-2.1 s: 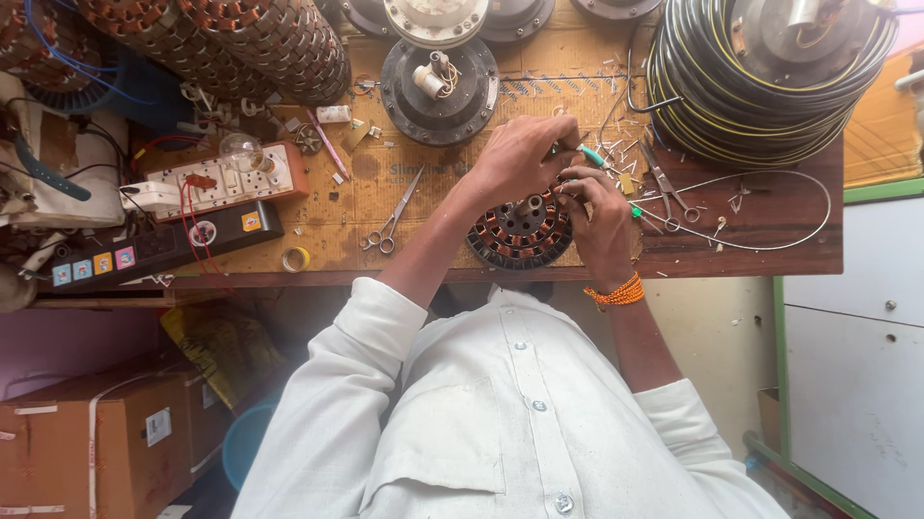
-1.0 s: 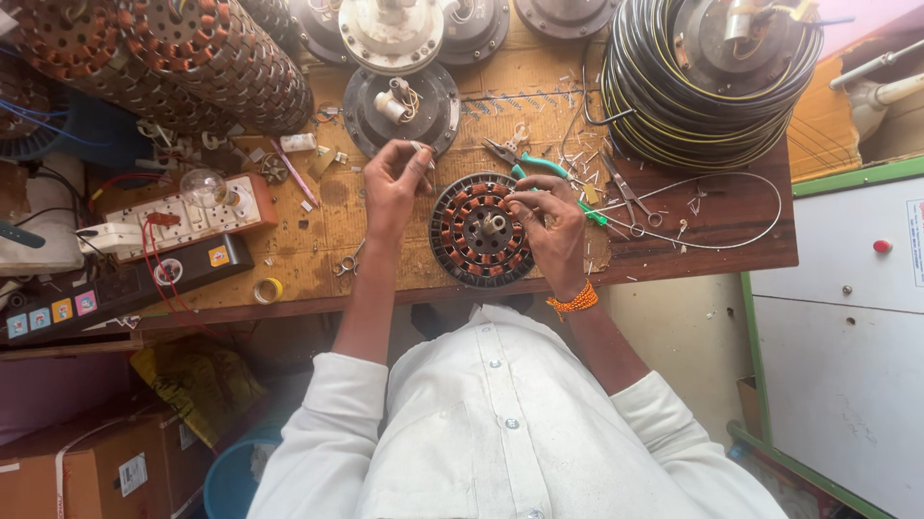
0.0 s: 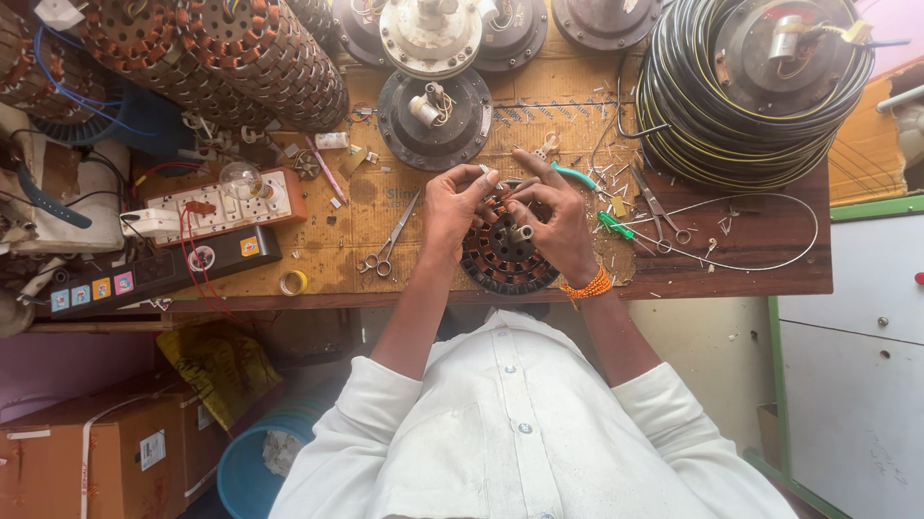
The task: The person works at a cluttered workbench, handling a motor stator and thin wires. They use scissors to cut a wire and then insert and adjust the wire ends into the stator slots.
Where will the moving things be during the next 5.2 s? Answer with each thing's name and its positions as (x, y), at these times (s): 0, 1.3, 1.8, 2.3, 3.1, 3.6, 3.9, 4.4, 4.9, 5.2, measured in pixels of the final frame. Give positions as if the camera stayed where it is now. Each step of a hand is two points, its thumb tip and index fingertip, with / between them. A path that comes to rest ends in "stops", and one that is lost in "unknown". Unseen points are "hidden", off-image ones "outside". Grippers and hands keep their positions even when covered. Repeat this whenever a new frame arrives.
small white wire sleeve: (489, 172) (491, 175) (497, 177) (493, 177) (500, 185) (502, 188) (504, 190) (507, 187) (512, 191) (516, 194)
left hand: (494, 174)/(493, 176) (498, 180)/(495, 180) (503, 180)/(501, 181) (502, 183)/(501, 183) (508, 190)/(507, 184) (509, 194)/(507, 187) (512, 195)/(510, 188) (513, 189)/(510, 181) (518, 194)/(516, 182) (521, 203)/(516, 191)
right hand: (510, 208)/(510, 200) (511, 206)/(513, 195) (512, 198)/(512, 189) (521, 206)/(521, 199) (523, 208)/(524, 203) (526, 203)/(524, 198) (526, 201)/(524, 195) (530, 204)/(531, 192) (534, 208)/(536, 193) (531, 208)/(532, 201)

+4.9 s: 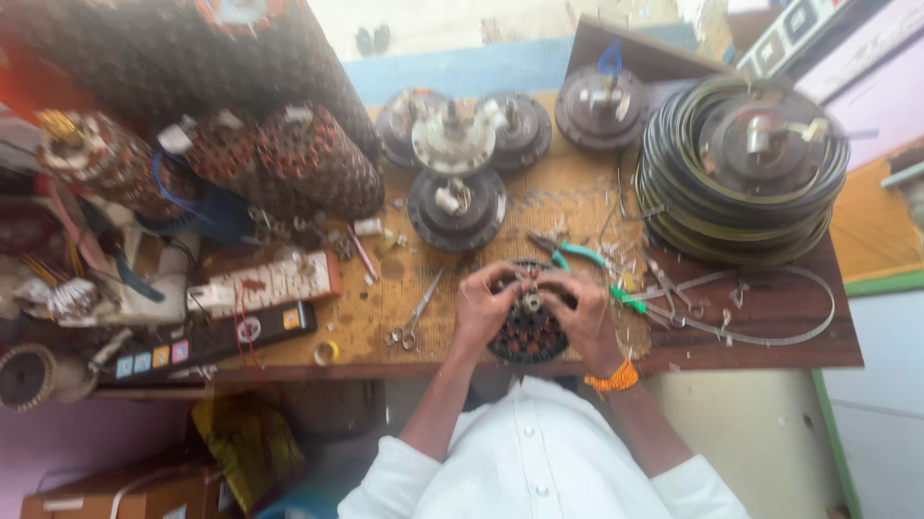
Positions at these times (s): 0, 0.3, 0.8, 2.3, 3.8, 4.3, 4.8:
small white wire sleeve: (522, 278) (525, 280) (530, 284) hidden hidden (446, 285) (463, 335)
left hand: (526, 281)/(524, 270) (530, 288)/(526, 278) (524, 284)/(526, 277) (528, 261)/(530, 249) (538, 270)/(540, 257) (440, 277)/(443, 272) (462, 331)/(464, 326)
right hand: (542, 293)/(542, 280) (539, 293)/(540, 287) (545, 294)/(546, 288) (563, 329)/(558, 329) (538, 300)/(539, 287) (575, 334)/(575, 313) (613, 320)/(606, 318)

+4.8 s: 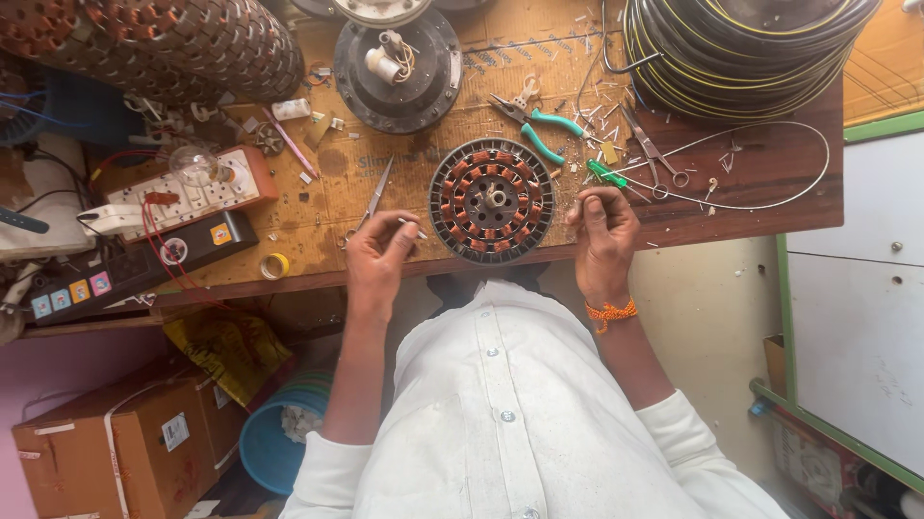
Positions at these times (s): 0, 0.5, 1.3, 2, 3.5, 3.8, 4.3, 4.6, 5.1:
small white wire sleeve: (416, 231) (463, 229) (469, 228) (474, 229) (475, 234) (478, 237) (486, 238) (490, 235) hidden
left hand: (415, 226)/(417, 220) (458, 227)/(464, 222) (463, 225)/(469, 214) (468, 227)/(474, 216) (479, 238)/(430, 182) (484, 239)/(431, 183) (490, 242)/(447, 186) (481, 241)/(476, 222) (495, 229)/(497, 223)
right hand: (590, 199)/(582, 197) (537, 235)/(541, 228) (491, 240)/(493, 232) (496, 241)/(496, 234) (500, 243)/(499, 224) (500, 242)/(499, 197) (503, 238)/(520, 189) (509, 238)/(525, 189) (517, 222)/(517, 210)

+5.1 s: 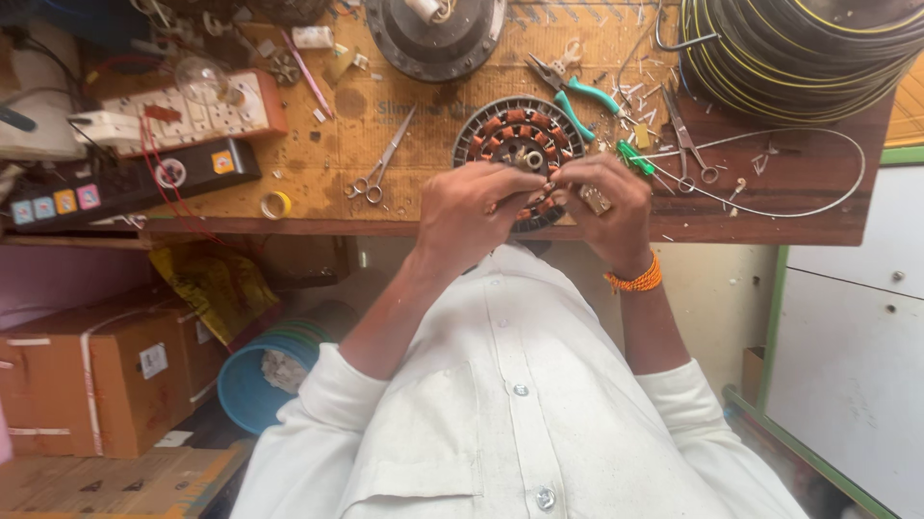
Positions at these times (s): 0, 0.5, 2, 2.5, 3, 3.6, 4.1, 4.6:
small white wire sleeve: hidden hidden (504, 196) (486, 192) (469, 188) (497, 188) stops
left hand: (535, 192)/(539, 186) (568, 178)/(580, 172) (494, 195)/(501, 182) (508, 205)/(505, 196) (469, 175)/(467, 156) (493, 181)/(461, 131) stops
right hand: (554, 190)/(558, 177) (577, 174)/(581, 164) (525, 194)/(528, 186) (521, 215)/(519, 200) (518, 200)/(522, 191) stops

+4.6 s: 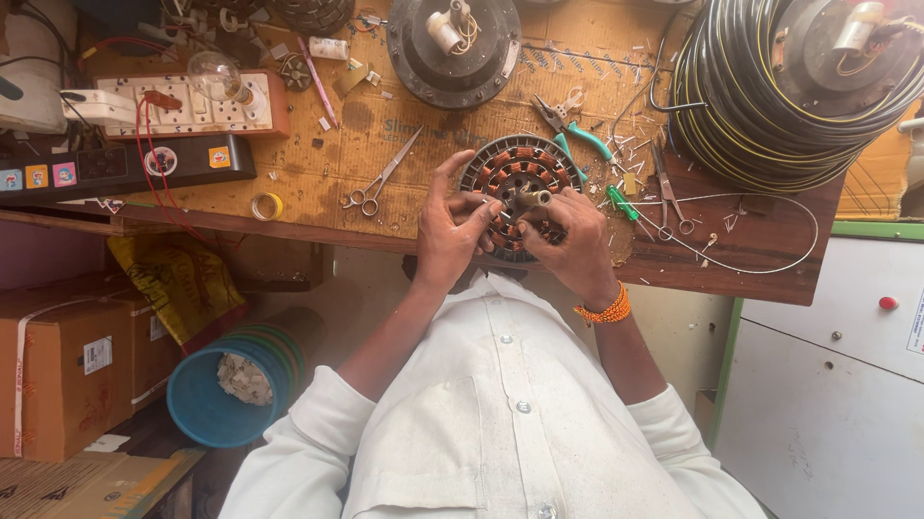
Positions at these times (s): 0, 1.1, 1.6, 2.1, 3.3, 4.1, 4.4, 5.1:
round motor stator with copper windings: (520, 198) (521, 194) (518, 194) (511, 196) (505, 197) (515, 195) (514, 196) (497, 194)
small white wire sleeve: (502, 213) (513, 213) (512, 215) (509, 220) (519, 219) (536, 216) (542, 214) hidden
left hand: (500, 207)/(469, 153) (502, 210)/(470, 155) (506, 221)/(464, 156) (503, 221)/(499, 208) (510, 226)/(507, 216) (543, 219)/(536, 216) (537, 220)/(529, 211) (534, 212)/(537, 185)
right hand: (523, 228)/(528, 219) (531, 216)/(535, 206) (538, 218)/(540, 208) (533, 223)/(533, 214) (522, 224)/(528, 212) (545, 217)/(551, 204) (550, 209)/(551, 200) (558, 195)/(559, 186)

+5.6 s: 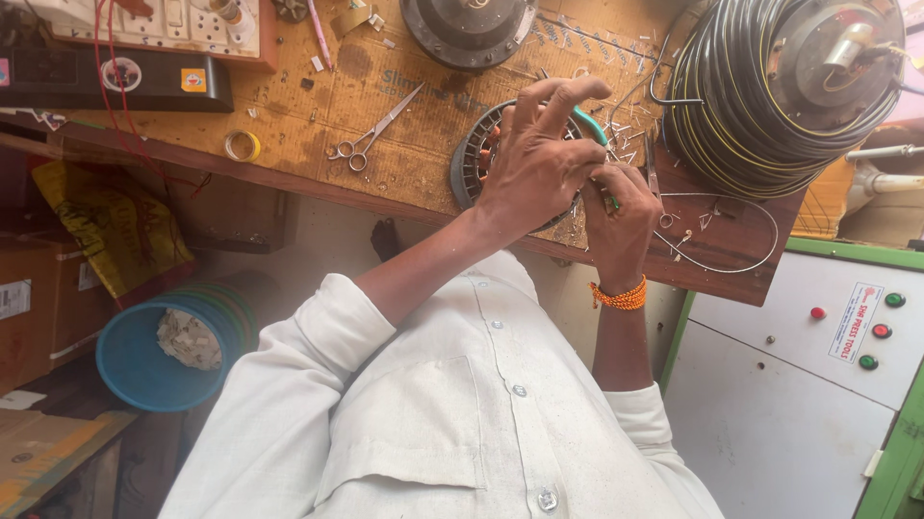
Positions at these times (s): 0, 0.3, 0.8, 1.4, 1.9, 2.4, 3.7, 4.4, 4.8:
left hand: (601, 172)/(596, 166) (601, 174)/(601, 163) (603, 173)/(599, 165) (600, 183)/(600, 147) (567, 183)/(558, 158) (557, 174)/(561, 149) (552, 246)/(565, 218) (562, 217)/(562, 201) (558, 216)/(563, 207)
right hand: (584, 178)/(589, 169) (583, 177)/(586, 167) (578, 178)/(581, 169) (587, 187)/(595, 183) (671, 197)/(670, 190) (667, 199)/(666, 193) (580, 189)/(584, 196) (584, 200)/(572, 207) (585, 199)/(572, 207)

